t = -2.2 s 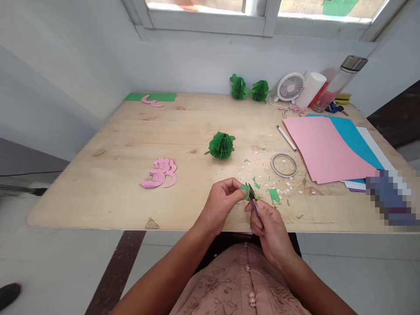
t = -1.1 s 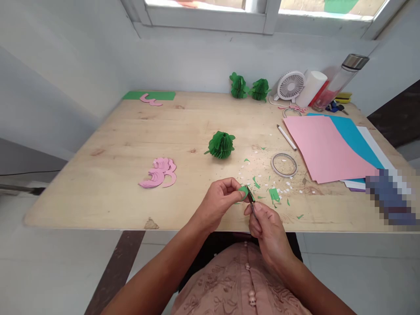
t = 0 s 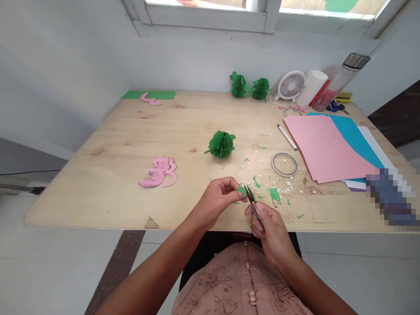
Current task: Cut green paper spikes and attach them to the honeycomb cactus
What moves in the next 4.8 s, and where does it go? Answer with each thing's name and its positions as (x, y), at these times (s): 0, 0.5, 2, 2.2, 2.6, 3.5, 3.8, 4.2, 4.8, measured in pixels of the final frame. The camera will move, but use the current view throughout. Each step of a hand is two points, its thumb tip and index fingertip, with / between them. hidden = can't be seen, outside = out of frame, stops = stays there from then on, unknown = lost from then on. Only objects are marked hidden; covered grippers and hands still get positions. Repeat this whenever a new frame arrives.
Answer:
blue-handled thread snips: (254, 206) (253, 207) (261, 194) (262, 191) (261, 186) (260, 186) (257, 186) (264, 183) (255, 196)
small green paper piece: (242, 192) (245, 195) (246, 195) (247, 195) (249, 197) (248, 193) (249, 198) (242, 184) (246, 181)
left hand: (250, 195)/(242, 196) (254, 197)/(243, 199) (253, 197)/(246, 200) (253, 198)/(247, 202) (250, 196)/(245, 201) (252, 197)/(248, 197) (254, 199)/(248, 202) (245, 187)/(240, 190) (251, 185)/(245, 188)
right hand: (257, 203)/(249, 215) (255, 204)/(247, 216) (255, 199)/(252, 206) (252, 198)/(254, 204) (253, 195)/(256, 199) (250, 195)/(253, 199) (251, 196)/(254, 201) (265, 182)/(256, 189) (260, 193)/(256, 210)

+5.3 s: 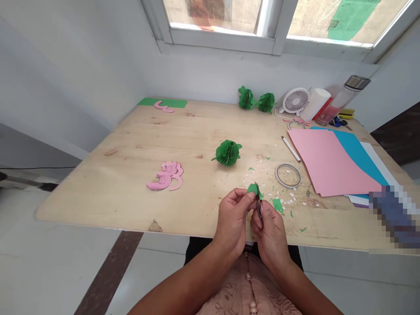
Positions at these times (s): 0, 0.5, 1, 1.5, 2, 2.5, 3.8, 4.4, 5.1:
blue-handled thread snips: (259, 204) (258, 206) (270, 198) (262, 200) (257, 210) (257, 212) (260, 201) (245, 204) (243, 210)
small green paper piece: (253, 190) (251, 191) (253, 199) (251, 202) (249, 197) (251, 198) (242, 193) (229, 203) (245, 204)
left hand: (257, 195)/(250, 197) (255, 196)/(249, 198) (257, 202)/(250, 205) (255, 200)/(248, 203) (252, 194)/(246, 197) (254, 195)/(248, 198) (243, 189)/(239, 194) (228, 199)/(227, 206) (244, 210)/(242, 214)
right hand: (264, 201)/(261, 219) (263, 203)/(258, 220) (272, 195)/(262, 203) (254, 205)/(254, 211) (260, 208)/(250, 214) (261, 208)/(249, 216) (260, 204)/(255, 211) (240, 207)/(241, 201) (247, 207)/(244, 210)

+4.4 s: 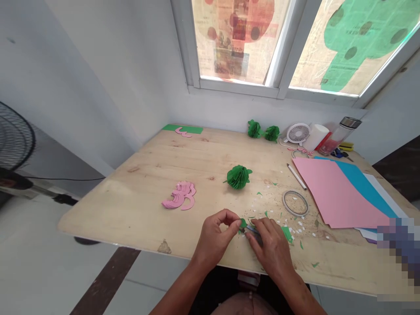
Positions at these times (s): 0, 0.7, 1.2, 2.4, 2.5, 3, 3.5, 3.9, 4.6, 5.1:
small green paper piece: (242, 225) (255, 228) (255, 232) (251, 190) (249, 187) (243, 179) stops
left hand: (242, 221)/(240, 228) (256, 234)/(253, 238) (254, 232)/(255, 237) (238, 175)/(241, 168) (236, 174)/(239, 166) stops
right hand: (250, 232)/(251, 225) (257, 231)/(254, 235) (258, 236)/(257, 239) (256, 191)/(254, 193) (254, 187)/(251, 190) (248, 181)/(245, 181) (246, 181)/(243, 182) (247, 181)/(243, 182) (246, 183)/(244, 180) (246, 183)/(244, 184)

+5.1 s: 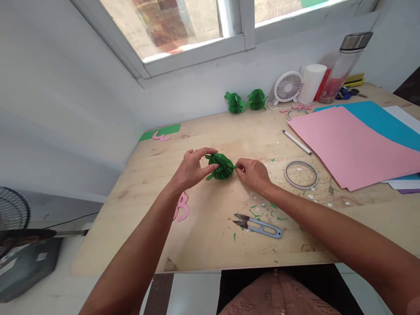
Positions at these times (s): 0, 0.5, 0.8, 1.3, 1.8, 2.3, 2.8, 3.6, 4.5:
small green paper piece: (235, 167) (234, 168) (262, 152) stops
green honeycomb paper cactus: (221, 166) (221, 167) (224, 168) (224, 168) (247, 159) (245, 160) (236, 164) (231, 173) (229, 177)
left hand: (217, 165)/(218, 155) (217, 165)/(219, 154) (214, 167)/(216, 153) (204, 183)/(206, 171) (242, 166)/(232, 138) (244, 166)/(239, 149) (231, 174)/(223, 155) (225, 188)/(218, 167) (215, 185)/(218, 188)
right hand: (238, 169)/(236, 171) (238, 171)/(236, 170) (246, 172)/(243, 167) (262, 179)/(259, 174) (265, 190)/(261, 184) (271, 184)/(266, 179) (261, 166)/(256, 165) (243, 175)/(238, 166) (239, 179)/(234, 170)

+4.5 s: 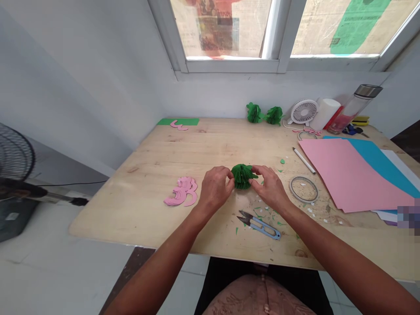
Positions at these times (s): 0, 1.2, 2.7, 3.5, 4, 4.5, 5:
left hand: (230, 180)/(233, 183) (230, 185)/(231, 187) (224, 179)/(231, 175) (223, 180)/(233, 164) (223, 183)/(233, 163) (225, 182)/(230, 168) (238, 185)/(240, 167)

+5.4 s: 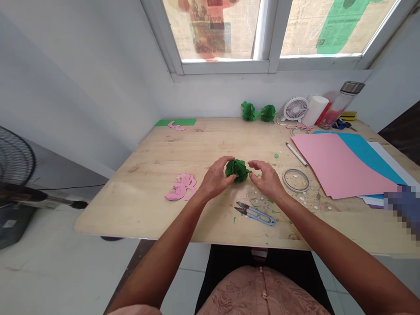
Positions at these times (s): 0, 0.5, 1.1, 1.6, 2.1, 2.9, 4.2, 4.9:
left hand: (233, 176)/(235, 161) (234, 176)/(235, 161) (224, 170)/(224, 168) (224, 173)/(227, 174) (225, 174)/(229, 175) (225, 175)/(229, 176) stops
right hand: (252, 174)/(247, 165) (245, 173)/(243, 162) stops

